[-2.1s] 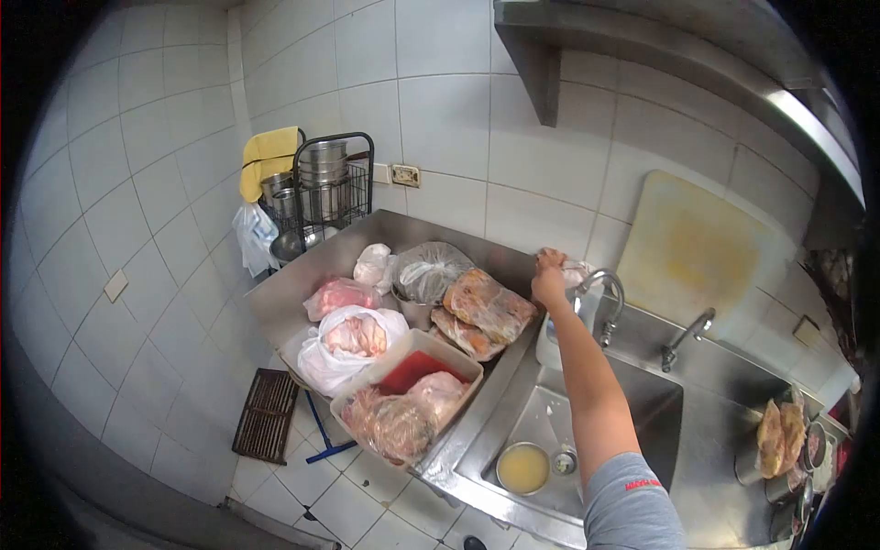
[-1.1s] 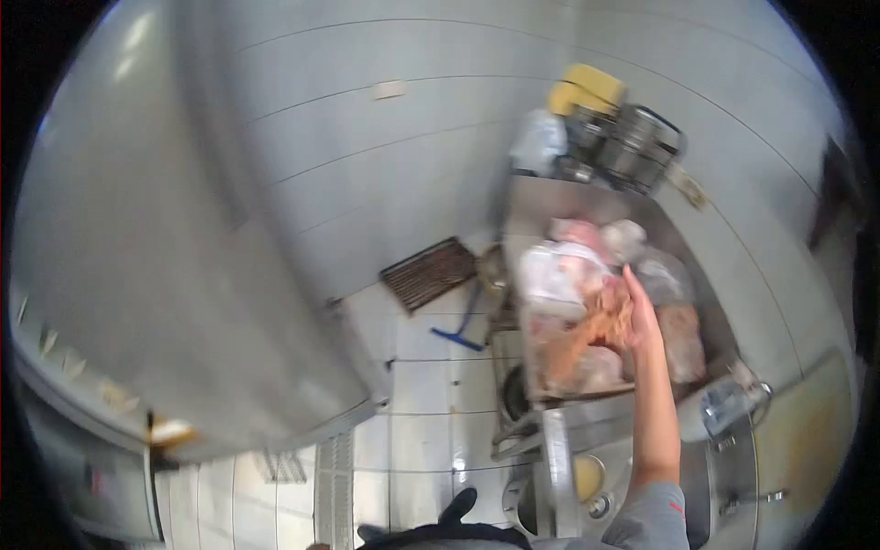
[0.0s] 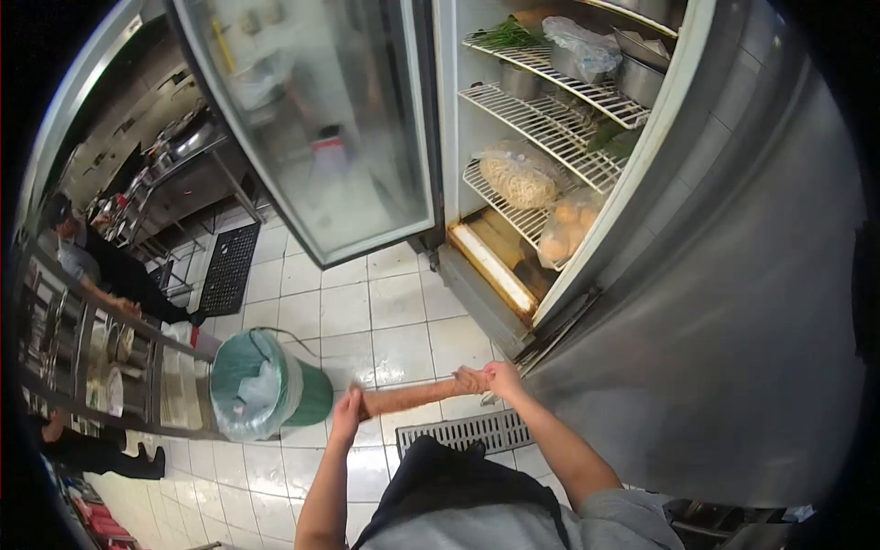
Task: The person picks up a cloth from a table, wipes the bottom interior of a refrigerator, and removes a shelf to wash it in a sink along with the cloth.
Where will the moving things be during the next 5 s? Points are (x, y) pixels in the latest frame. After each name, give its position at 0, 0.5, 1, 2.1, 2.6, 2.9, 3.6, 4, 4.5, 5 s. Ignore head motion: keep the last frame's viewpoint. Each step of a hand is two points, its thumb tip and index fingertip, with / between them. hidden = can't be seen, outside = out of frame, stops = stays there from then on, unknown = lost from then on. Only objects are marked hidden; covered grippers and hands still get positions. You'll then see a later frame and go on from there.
orange-brown cloth: (419, 393) (484, 310) (529, 289) (545, 250) (500, 232) (477, 243) (418, 258) (514, 269) (547, 288) (563, 261)
left hand: (358, 391)/(367, 396) (460, 332)/(463, 335) (520, 300)/(527, 290) (521, 260)/(522, 260) (478, 245)/(480, 245) (452, 256)/(456, 254) (401, 294)/(406, 292) (489, 299)/(493, 296) (527, 296)/(531, 292) (534, 267)/(536, 267)
right hand: (487, 376)/(485, 370) (527, 287)/(525, 290) (556, 267)/(561, 267) (566, 217)/(570, 213) (517, 204)/(519, 198) (495, 210)/(494, 205) (437, 229)/(437, 224) (542, 241)/(545, 238) (575, 262)/(578, 263) (588, 232)/(597, 234)

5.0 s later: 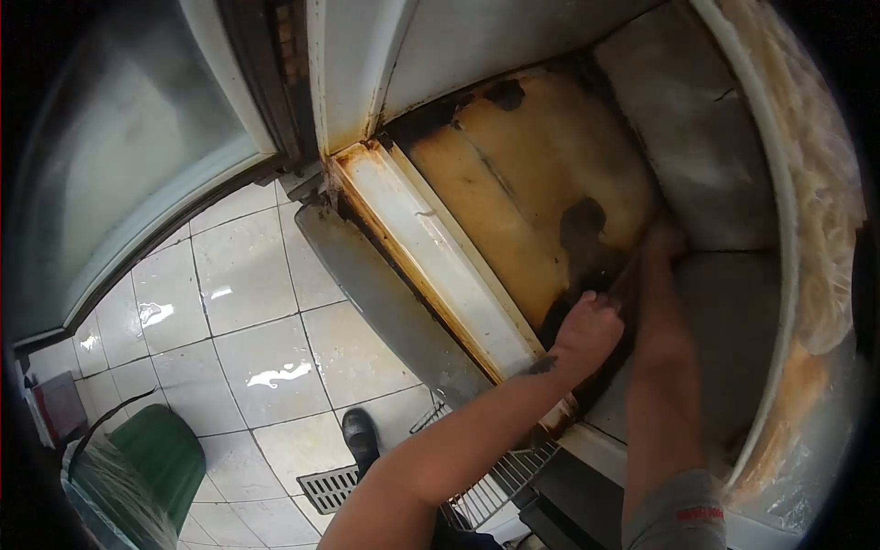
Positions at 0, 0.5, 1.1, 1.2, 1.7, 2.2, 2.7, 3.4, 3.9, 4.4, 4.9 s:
orange-brown cloth: (627, 282) (579, 196) (449, 195) (420, 221) (274, 366) (587, 419) (595, 377) (610, 260) (531, 173) (424, 235) (255, 359)
left hand: (598, 335)/(600, 332) (541, 257)/(550, 246) (357, 309)/(382, 296) (329, 357)/(355, 341) (277, 497)/(286, 490) (520, 528)/(522, 511) (572, 452)/(589, 425) (579, 318)/(581, 315) (478, 244)/(488, 236) (321, 334)/(350, 319) (228, 462)/(241, 452)
right hand: (662, 209)/(670, 216) (611, 115)/(616, 117) (505, 90)/(508, 81) (484, 101)/(486, 92) (315, 193)/(321, 175) (659, 303)/(674, 265) (633, 302)/(638, 297) (639, 181)/(644, 175) (564, 94)/(554, 67) (488, 125)/(476, 88) (313, 200)/(300, 172)

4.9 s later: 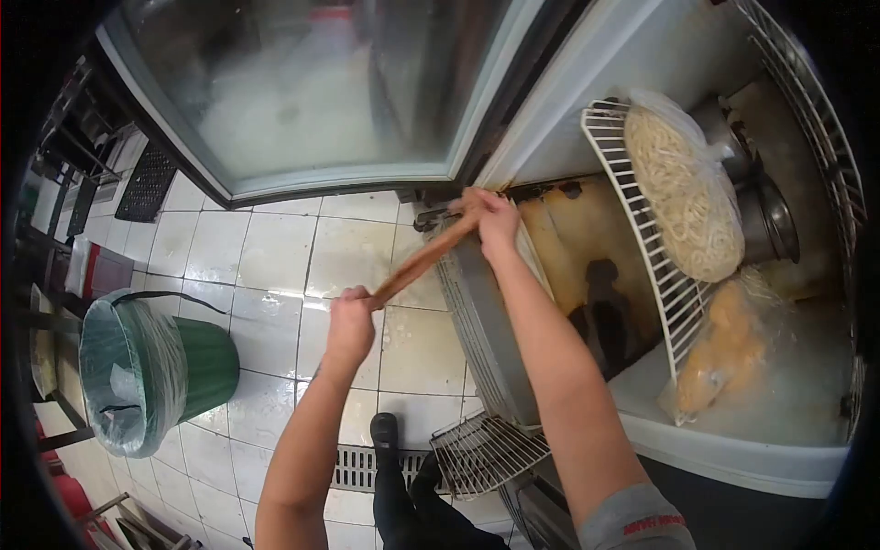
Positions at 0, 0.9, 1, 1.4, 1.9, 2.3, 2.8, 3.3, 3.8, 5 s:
orange-brown cloth: (426, 257) (604, 362) (603, 365) (627, 339) (579, 252) (513, 239) (443, 256) (468, 335) (576, 354) (529, 270)
left hand: (369, 308)/(382, 306) (577, 395)/(589, 379) (577, 392)/(589, 378) (595, 357)/(597, 358) (548, 270)/(556, 270) (467, 249)/(486, 248) (397, 311)/(412, 308) (435, 382)/(447, 379) (537, 388)/(555, 383) (329, 484)/(339, 478)
right hand: (479, 204)/(477, 190) (648, 332)/(654, 334) (646, 332)/(652, 334) (660, 289)/(665, 289) (597, 189)/(599, 180) (555, 196)/(554, 182) (486, 212)/(481, 202) (506, 311)/(500, 296) (605, 344)/(616, 340) (519, 296)/(527, 278)

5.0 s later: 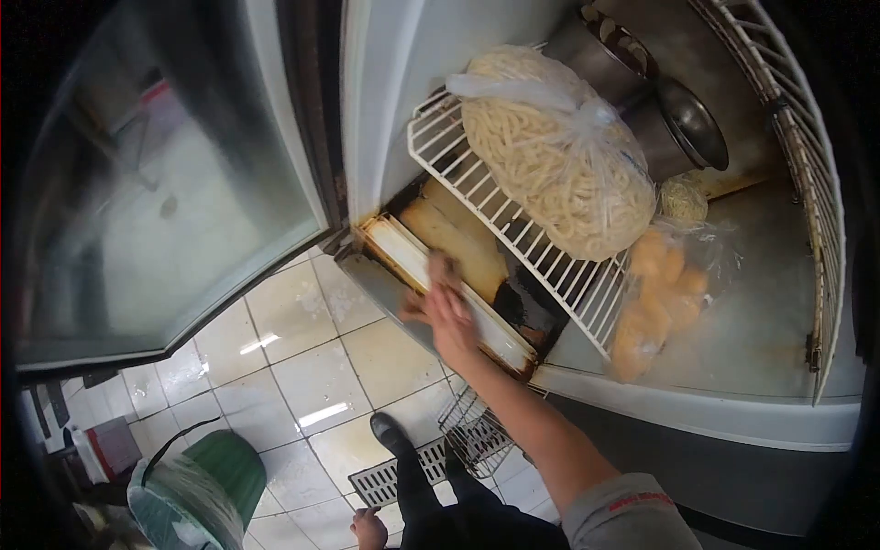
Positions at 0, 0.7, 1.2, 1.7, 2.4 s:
orange-brown cloth: (435, 286) (532, 300) (523, 277) (461, 275) (340, 273)
left hand: (375, 521)/(380, 512) (378, 543)/(383, 534) (373, 539)/(378, 531) unknown
right hand: (436, 315)/(435, 294) (572, 308)/(571, 300) (525, 274)/(538, 274) unknown

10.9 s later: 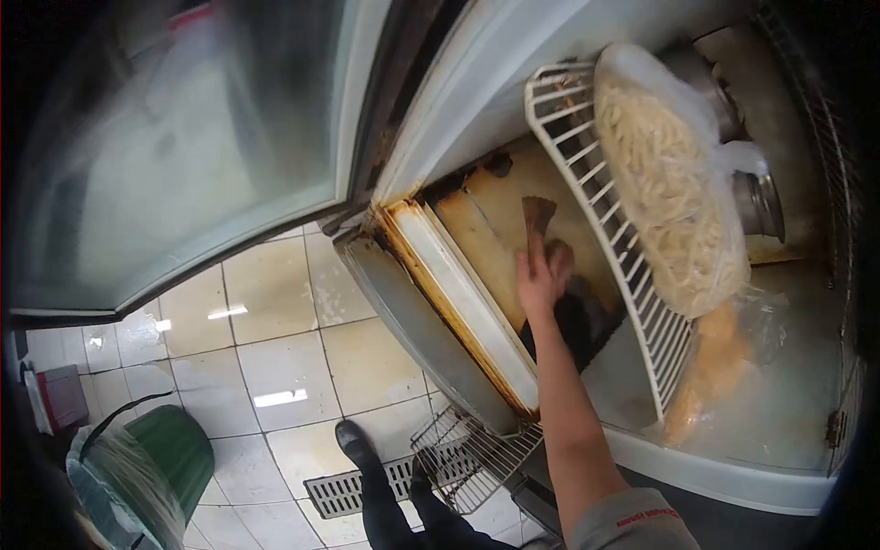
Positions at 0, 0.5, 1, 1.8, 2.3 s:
orange-brown cloth: hidden hidden (590, 338) (508, 399) (557, 450)

